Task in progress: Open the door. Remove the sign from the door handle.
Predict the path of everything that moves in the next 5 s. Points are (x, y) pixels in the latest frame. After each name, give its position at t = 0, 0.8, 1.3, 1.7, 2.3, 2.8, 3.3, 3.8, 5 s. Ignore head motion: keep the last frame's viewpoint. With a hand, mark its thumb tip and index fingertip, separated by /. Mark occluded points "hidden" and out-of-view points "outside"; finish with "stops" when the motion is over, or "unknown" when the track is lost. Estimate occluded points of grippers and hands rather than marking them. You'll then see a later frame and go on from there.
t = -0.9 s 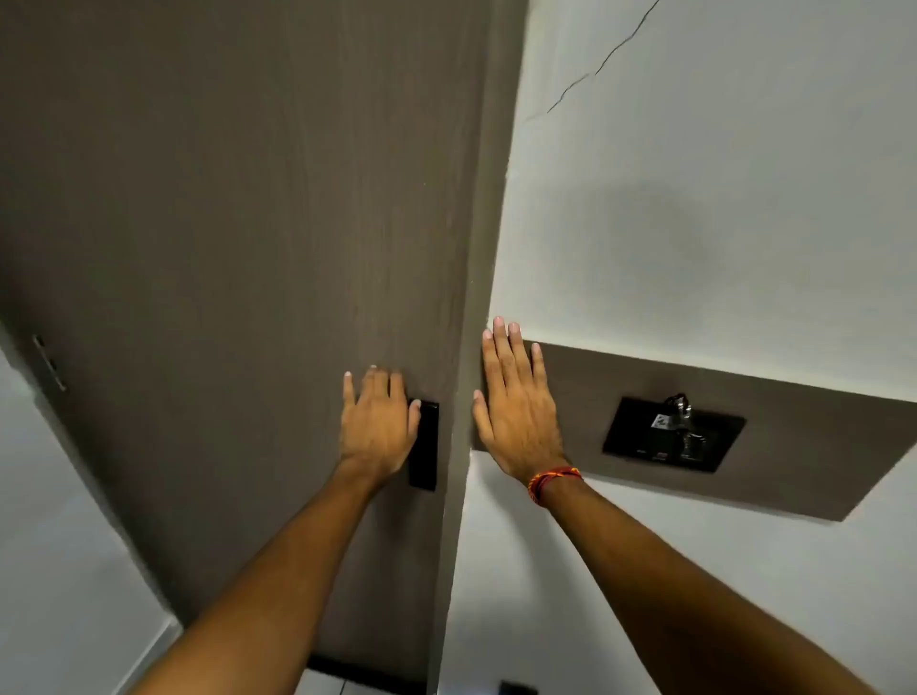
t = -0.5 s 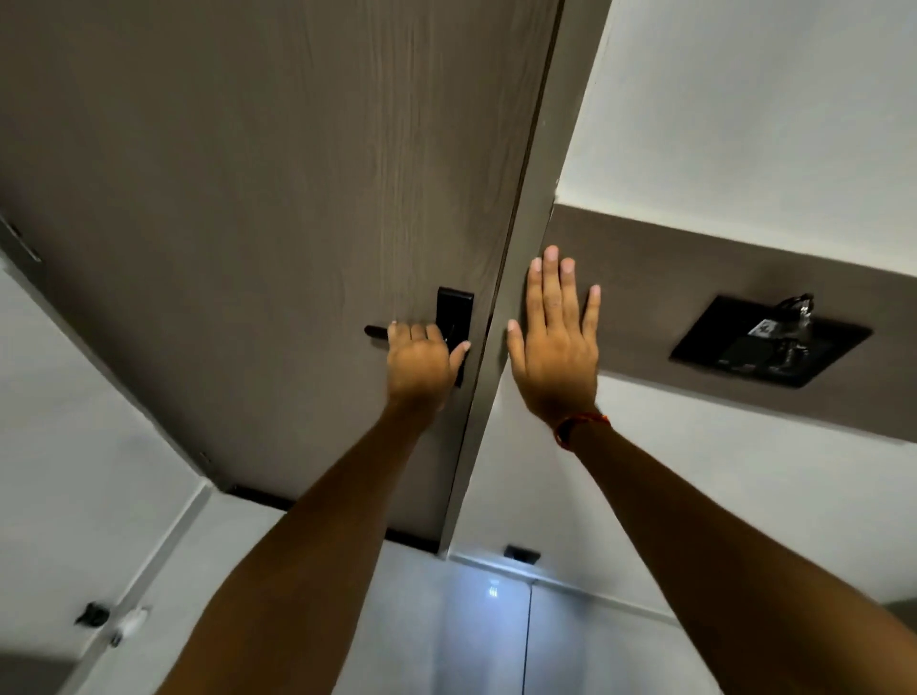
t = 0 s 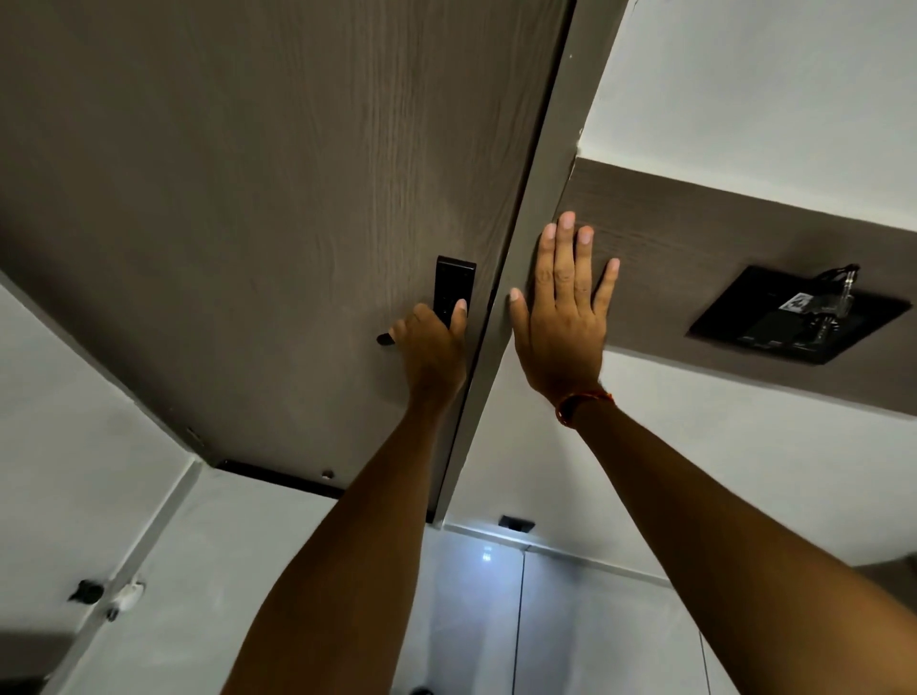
brown wooden door with black handle: (301, 222) (282, 223) (254, 232) (269, 307) (213, 370) (158, 368) (158, 368) (158, 368) hidden
white do-not-disturb sign: hidden hidden hidden hidden (344, 448) (344, 448) (395, 486) (448, 525) outside
left hand: (457, 304)/(442, 328) (444, 317)/(432, 341) (432, 378)/(400, 382) (394, 445)/(350, 434) (346, 546)/(277, 511) (315, 577)/(225, 552) (324, 584)/(237, 552) (452, 622)/(376, 589) outside
right hand: (525, 282)/(563, 231) (524, 294)/(562, 230) (527, 308)/(563, 237) (539, 343)/(566, 266) (467, 421)/(464, 334) (340, 430)/(326, 378) (302, 403)/(308, 400) (463, 477)/(481, 495) outside

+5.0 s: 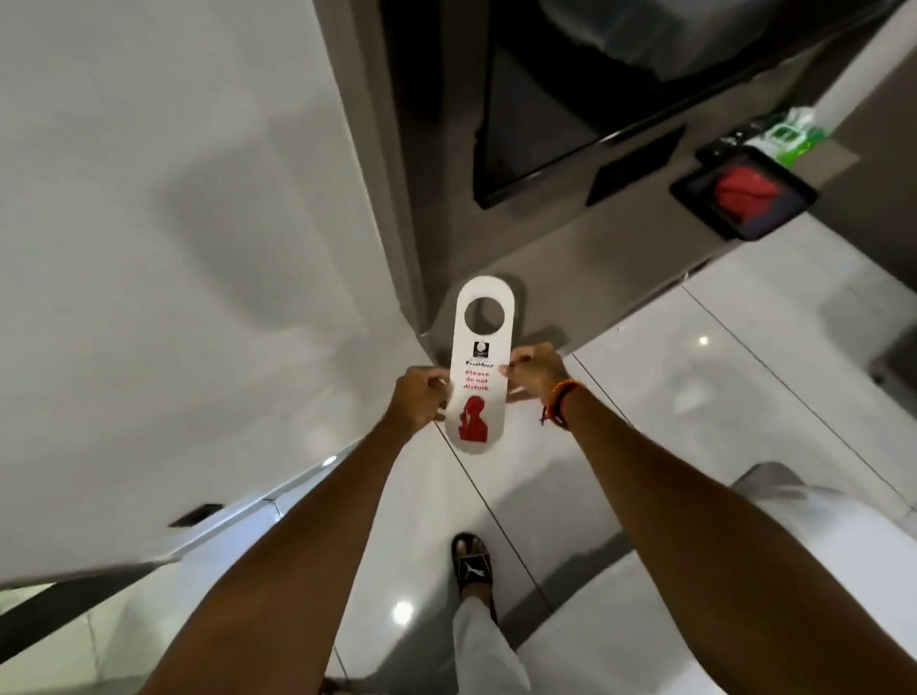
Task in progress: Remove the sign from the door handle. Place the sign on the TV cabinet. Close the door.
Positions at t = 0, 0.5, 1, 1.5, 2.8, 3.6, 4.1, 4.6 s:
white do-not-disturb sign: (479, 365) (494, 333) (492, 335) (477, 343) hidden hidden hidden hidden
left hand: (442, 392)/(455, 387) (468, 349)/(463, 348) (475, 353)/(472, 336) (357, 377)/(341, 352) outside outside outside outside
right hand: (504, 375)/(505, 373) (509, 357)/(513, 328) (504, 363)/(515, 319) (360, 370)/(365, 328) unknown

